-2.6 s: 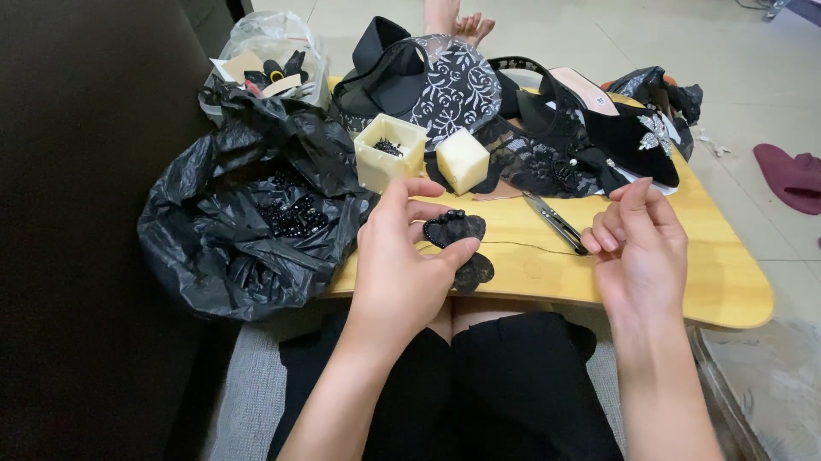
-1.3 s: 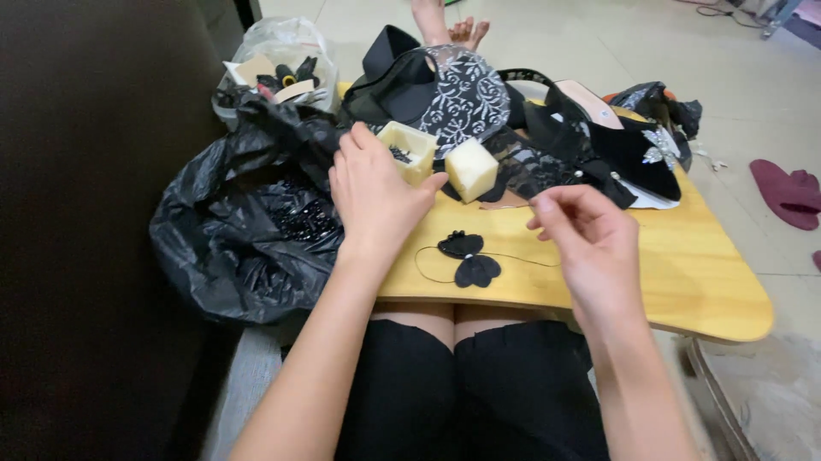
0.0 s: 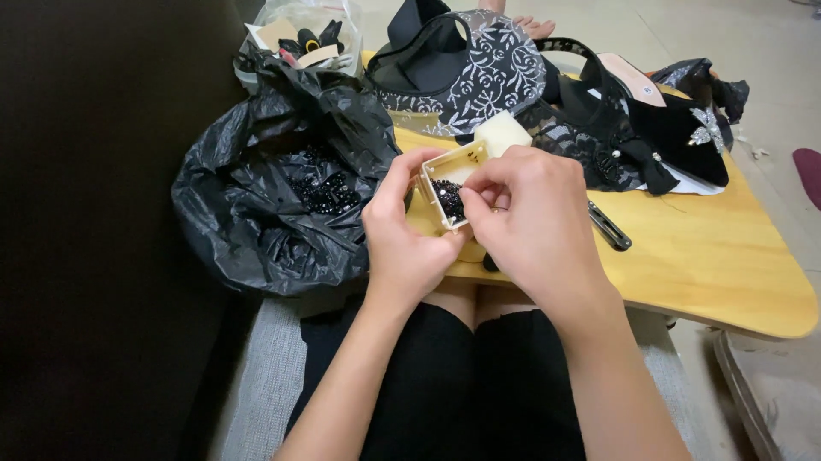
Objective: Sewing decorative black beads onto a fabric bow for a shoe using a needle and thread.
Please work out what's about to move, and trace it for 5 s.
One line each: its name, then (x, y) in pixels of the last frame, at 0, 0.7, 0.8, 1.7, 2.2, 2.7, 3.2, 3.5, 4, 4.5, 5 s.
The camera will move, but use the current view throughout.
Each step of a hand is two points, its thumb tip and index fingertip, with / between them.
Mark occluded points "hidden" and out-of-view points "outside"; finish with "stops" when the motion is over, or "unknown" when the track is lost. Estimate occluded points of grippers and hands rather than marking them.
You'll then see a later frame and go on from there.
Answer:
right hand: (474, 201)/(469, 192) (472, 203)/(467, 194) (473, 206)/(468, 195) (474, 210)/(466, 201) (473, 205)/(465, 174) (469, 202)/(459, 187) (465, 203)/(459, 181) (466, 204)/(451, 177) (466, 205)/(445, 186) (490, 199)/(485, 188) (483, 206)/(477, 191)

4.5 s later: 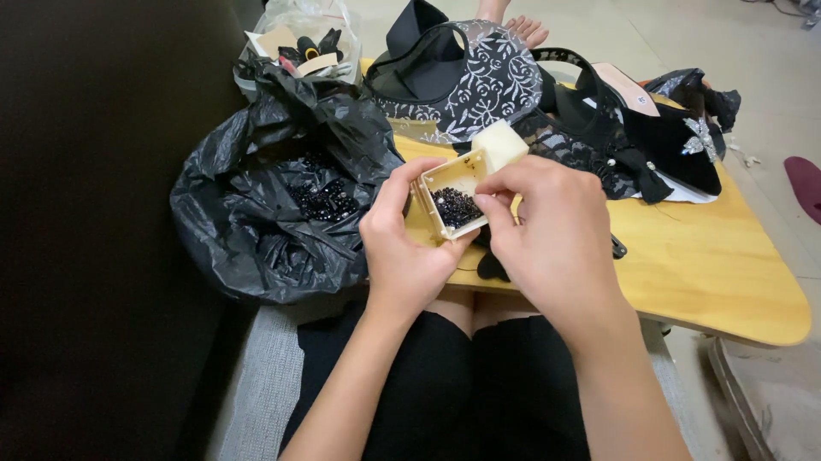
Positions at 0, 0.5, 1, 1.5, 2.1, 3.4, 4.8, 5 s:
open cream plastic bead box: (452, 197) (449, 198) (450, 199) (450, 195) (450, 198) (417, 163) (416, 171) (419, 173)
needle with black thread: (472, 197) (463, 201) (473, 206) (471, 199) (469, 200) (504, 167) (462, 167) (449, 175)
left hand: (470, 226)/(440, 164) (473, 224)/(438, 162) (473, 225)/(440, 165) (472, 223)/(441, 162) (470, 226)/(441, 162) (451, 191)/(399, 140) (453, 200)/(399, 146) (458, 205)/(407, 146)
right hand: (488, 205)/(483, 194) (482, 213)/(476, 198) (496, 212)/(494, 206) (491, 206)/(492, 203) (487, 205)/(487, 198) (514, 173)/(517, 164) (472, 169)/(466, 169) (458, 175)/(451, 175)

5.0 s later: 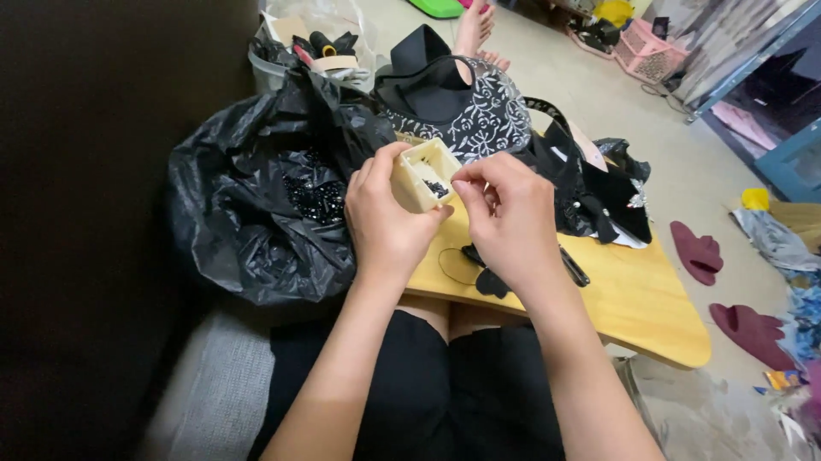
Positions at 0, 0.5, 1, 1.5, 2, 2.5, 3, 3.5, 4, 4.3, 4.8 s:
open cream plastic bead box: (426, 175) (427, 176) (432, 149) (441, 139) (449, 153) stops
black plastic bag of beads: (273, 195) (273, 195) (273, 195) (273, 195) (304, 199) (311, 209) (322, 196) (308, 172) (317, 191) (324, 196) (330, 221)
needle with black thread: (452, 182) (447, 179) (498, 157) (508, 163) (353, 200) (371, 197) (428, 152) (385, 182) (381, 168) (403, 174) (379, 204)
left hand: (449, 212)/(411, 151) (447, 211)/(412, 150) (437, 179)/(394, 128) (450, 183)/(394, 114) (260, 163)/(245, 99) (244, 162)/(234, 149) (291, 148)/(271, 174) (306, 111)/(275, 158) (252, 204)/(262, 191) (301, 177)/(282, 191) (294, 193)/(288, 207)
right hand: (459, 183)/(454, 182) (459, 181)/(427, 165) (512, 159)/(495, 160) (519, 172)/(506, 169) (367, 185)/(354, 196) (378, 197)/(367, 205) (431, 158)/(412, 166) (392, 183)/(374, 196) (389, 175)/(377, 185) (415, 180)/(397, 187) (392, 210)/(381, 225)

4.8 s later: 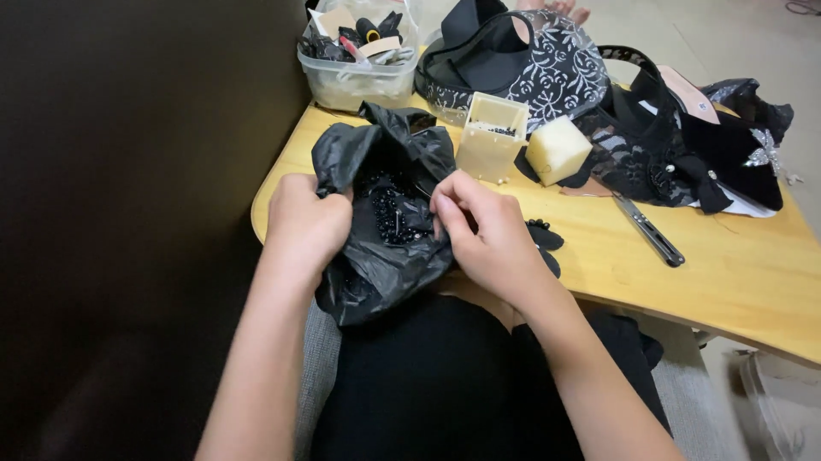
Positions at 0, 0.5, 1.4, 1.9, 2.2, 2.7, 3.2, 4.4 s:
needle with black thread: (428, 195) (416, 192) (435, 155) (384, 185) (384, 211) stops
left hand: (345, 190)/(343, 203) (327, 198)/(337, 194) (348, 179)/(347, 177) (344, 186)/(344, 172) stops
right hand: (443, 200)/(432, 217) (424, 201)/(421, 202) (446, 161)/(442, 174) (398, 198)/(394, 193) (395, 221)/(393, 209) (395, 221)/(393, 210) (392, 218)/(382, 197) (396, 217)/(391, 211)

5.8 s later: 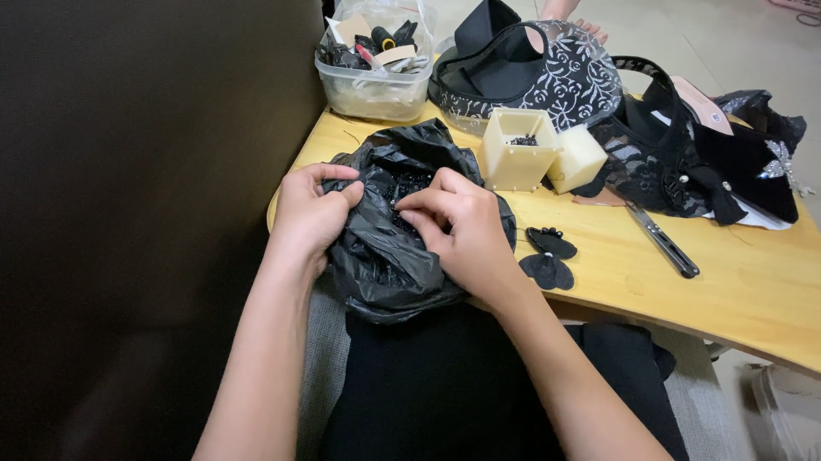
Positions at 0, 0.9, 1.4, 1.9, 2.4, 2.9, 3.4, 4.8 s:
needle with black thread: (396, 209) (404, 194) (397, 205) stops
left hand: (357, 187)/(353, 175) (359, 186)/(354, 176) (384, 208)/(358, 182) (380, 215)/(356, 174) stops
right hand: (406, 213)/(398, 209) (415, 198)/(407, 192) (410, 211)/(406, 203) (407, 208)/(405, 203) (409, 210)/(405, 204) (404, 207)/(395, 185) (405, 207)/(396, 187) (409, 206)/(403, 202)

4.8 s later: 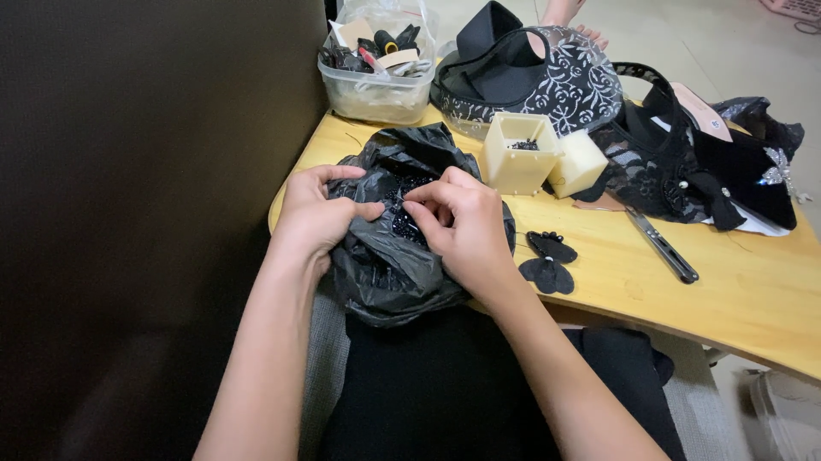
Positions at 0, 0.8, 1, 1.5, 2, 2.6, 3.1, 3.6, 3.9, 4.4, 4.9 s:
black fabric bow: (549, 261) (549, 261) (549, 261) (549, 261) (549, 261) (549, 261) (549, 261) (549, 261) (564, 243) (428, 174) (501, 279)
black plastic bag of beads: (405, 227) (406, 228) (406, 229) (405, 229) (403, 223) (391, 169) stops
needle with black thread: (399, 202) (399, 208) (399, 207) (400, 201) (414, 183) (609, 174) (619, 166) (635, 199) (762, 185) (723, 205) (566, 196)
left hand: (383, 217)/(361, 174) (386, 221)/(365, 176) (383, 222)/(364, 175) (384, 221)/(364, 176) (384, 214)/(361, 173) (551, 147)/(561, 142) (616, 165)/(618, 165) (626, 229)/(627, 231) (569, 199)/(603, 202) (439, 133)/(455, 152) (566, 229)/(559, 236)
right hand: (411, 206)/(406, 202) (412, 212)/(407, 207) (413, 214)/(407, 209) (410, 207)/(405, 200) (419, 192)/(423, 175) (638, 164)/(591, 169) (632, 174)/(614, 158) (661, 186)/(643, 187) (780, 185)/(770, 190) (726, 211)/(727, 212) (576, 210)/(533, 196)

